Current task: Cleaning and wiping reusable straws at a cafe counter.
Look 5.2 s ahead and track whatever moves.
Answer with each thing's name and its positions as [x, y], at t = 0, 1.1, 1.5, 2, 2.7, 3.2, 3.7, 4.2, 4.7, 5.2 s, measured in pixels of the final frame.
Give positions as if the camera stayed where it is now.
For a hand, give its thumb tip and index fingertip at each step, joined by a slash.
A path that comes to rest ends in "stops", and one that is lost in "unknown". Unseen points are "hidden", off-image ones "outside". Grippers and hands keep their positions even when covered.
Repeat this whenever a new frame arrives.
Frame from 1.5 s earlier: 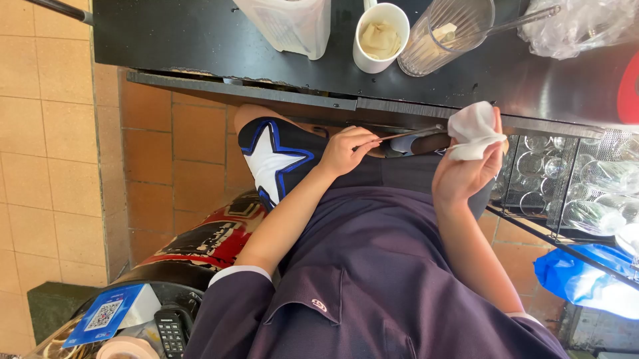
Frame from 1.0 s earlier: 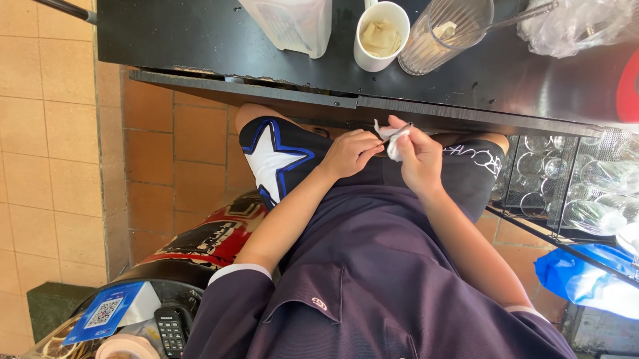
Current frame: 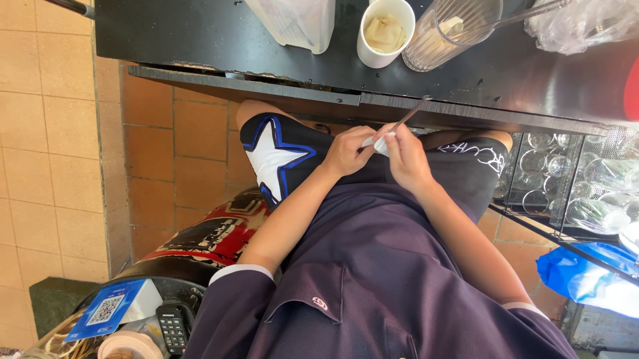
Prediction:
metal straw: [397, 124] [401, 129] [417, 122] [402, 125] [397, 124] [413, 133] [416, 120] [418, 131] [412, 122] [414, 129]
white wipe: [382, 144] [410, 134] [400, 136] [417, 126] [379, 143] [434, 139] [382, 142] [445, 130] [384, 143] [420, 130]
right hand: [388, 134]/[380, 137] [432, 123]/[421, 121] [415, 124]/[405, 123] [434, 115]/[424, 112] [384, 136]/[377, 133] [461, 127]/[443, 120] [385, 132]/[379, 128] [476, 121]/[453, 112] [387, 132]/[379, 134] [446, 118]/[426, 113]

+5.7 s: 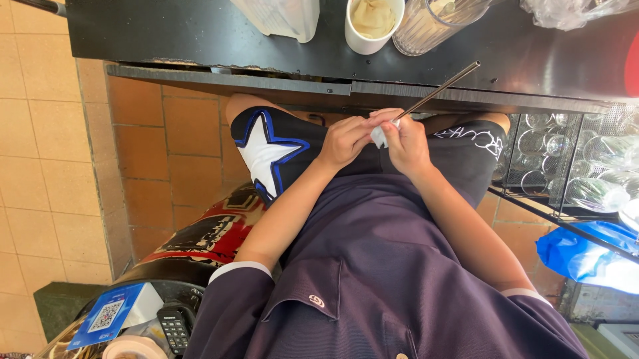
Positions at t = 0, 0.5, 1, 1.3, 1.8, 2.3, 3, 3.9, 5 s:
metal straw: [423, 101] [375, 125] [360, 119] [364, 118] [366, 118] [368, 119] [369, 114] [349, 133] [335, 128]
white wipe: [380, 135] [385, 132] [383, 124] [385, 123] [388, 122] [384, 122] [389, 120] [381, 156] [382, 149]
left hand: [376, 138]/[372, 128] [368, 131]/[365, 121] [333, 110]/[341, 109] [342, 110]/[349, 110] [344, 114]/[351, 112] [352, 113]/[358, 108] [346, 107]/[346, 103] [308, 105]/[317, 101] [286, 99]/[296, 88]
right hand: [383, 120]/[375, 121] [383, 126]/[378, 122] [377, 125]/[374, 120] [381, 124]/[378, 119] [385, 123]/[379, 118] [383, 125]/[376, 118] [386, 120]/[379, 115] [380, 142]/[379, 169] [372, 149]/[368, 173]

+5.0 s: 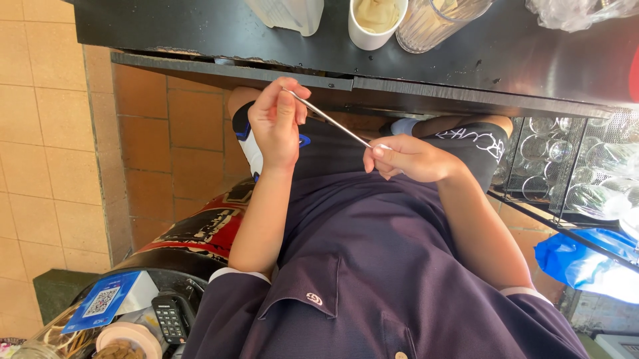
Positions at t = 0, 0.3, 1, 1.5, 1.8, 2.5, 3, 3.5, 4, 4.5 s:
metal straw: [337, 125] [358, 130] [354, 132] [334, 129] [351, 138] [366, 144] [398, 132] [428, 120] [425, 124] [434, 112]
white wipe: [384, 148] [373, 136] [379, 142] [381, 151] [381, 150] [388, 154] [389, 138] [455, 102] [476, 95] [457, 108]
left hand: [289, 94]/[299, 83] [343, 117]/[347, 111] [325, 112]/[333, 107] [278, 103]/[287, 94] [309, 116]/[315, 106] [337, 123]/[345, 122] [364, 132]/[368, 117] [387, 157]/[398, 145] [385, 153]/[389, 148] [379, 143]/[384, 137]
right hand: [374, 147]/[370, 171] [362, 139]/[361, 157] [367, 143]/[365, 161] [370, 153]/[367, 167] [368, 154]/[369, 172] [377, 156]/[376, 175] [371, 143]/[369, 145] [455, 98]/[445, 81] [479, 94]/[467, 72] [471, 94]/[457, 96]

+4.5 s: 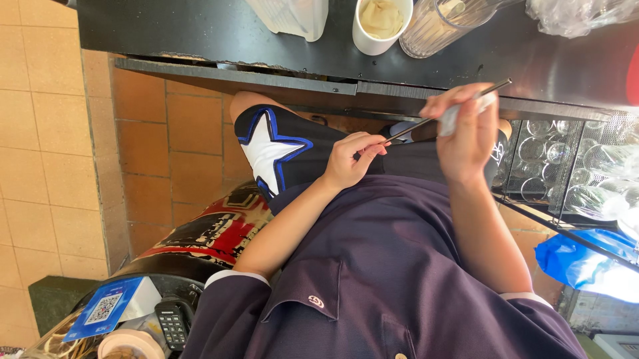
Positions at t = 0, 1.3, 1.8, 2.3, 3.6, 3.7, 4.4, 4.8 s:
metal straw: [435, 117] [396, 111] [403, 119] [436, 123] [432, 123] [434, 122] [432, 127] [438, 118]
white wipe: [459, 113] [399, 130] [378, 146] [396, 134] [426, 113] [399, 128] [451, 105] [385, 134]
left hand: [381, 146]/[385, 141] [372, 144]/[373, 136] [380, 155]/[382, 151] [385, 157]/[389, 150] [379, 152]/[367, 151] [379, 152]/[367, 151] [380, 150]/[381, 144] [376, 150]/[368, 146]
right hand: [473, 99]/[459, 102] [425, 123]/[416, 119] [388, 141]/[398, 133] [414, 130]/[397, 129] [450, 110]/[429, 101] [419, 125]/[402, 122] [470, 107]/[449, 104] [404, 131]/[388, 129]

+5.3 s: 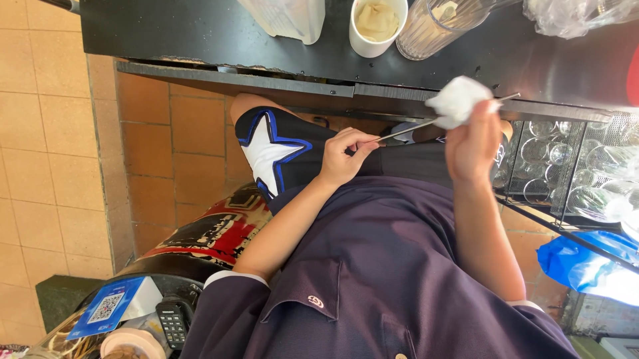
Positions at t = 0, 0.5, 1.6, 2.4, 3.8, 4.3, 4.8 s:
metal straw: [435, 121] [438, 124] [382, 117] [356, 133] [328, 128] [333, 135] [338, 142]
white wipe: [460, 101] [379, 145] [387, 145] [394, 170] [375, 171] [364, 165] [377, 185]
left hand: [377, 144]/[376, 138] [367, 138]/[374, 142] [369, 131]/[371, 108] [310, 108]/[313, 105] [267, 101]/[276, 96] [353, 131]/[354, 127] [273, 113]/[286, 108]
right hand: [480, 103]/[458, 91] [393, 135]/[375, 134] [398, 134]/[390, 128] [389, 150]/[385, 161] [373, 152]/[366, 162] [354, 144]/[352, 157] [371, 161]/[366, 174]

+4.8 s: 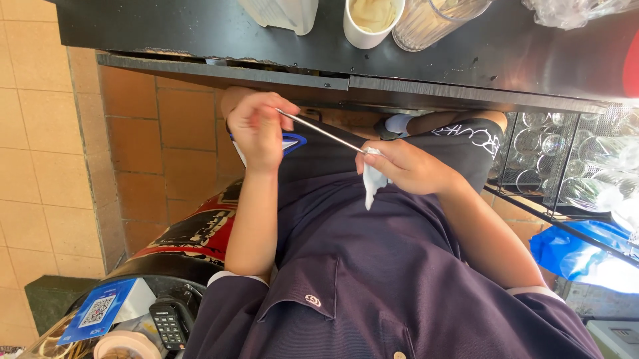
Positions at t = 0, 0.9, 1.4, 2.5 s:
metal straw: [332, 136] [286, 72] outside hidden
white wipe: [372, 179] [405, 148] [394, 139] [400, 144]
left hand: [265, 107]/[278, 102] [193, 97]/[190, 75] outside outside
right hand: [366, 155]/[362, 169] [412, 130]/[401, 134] [404, 136]/[387, 136] [413, 136]/[412, 148]

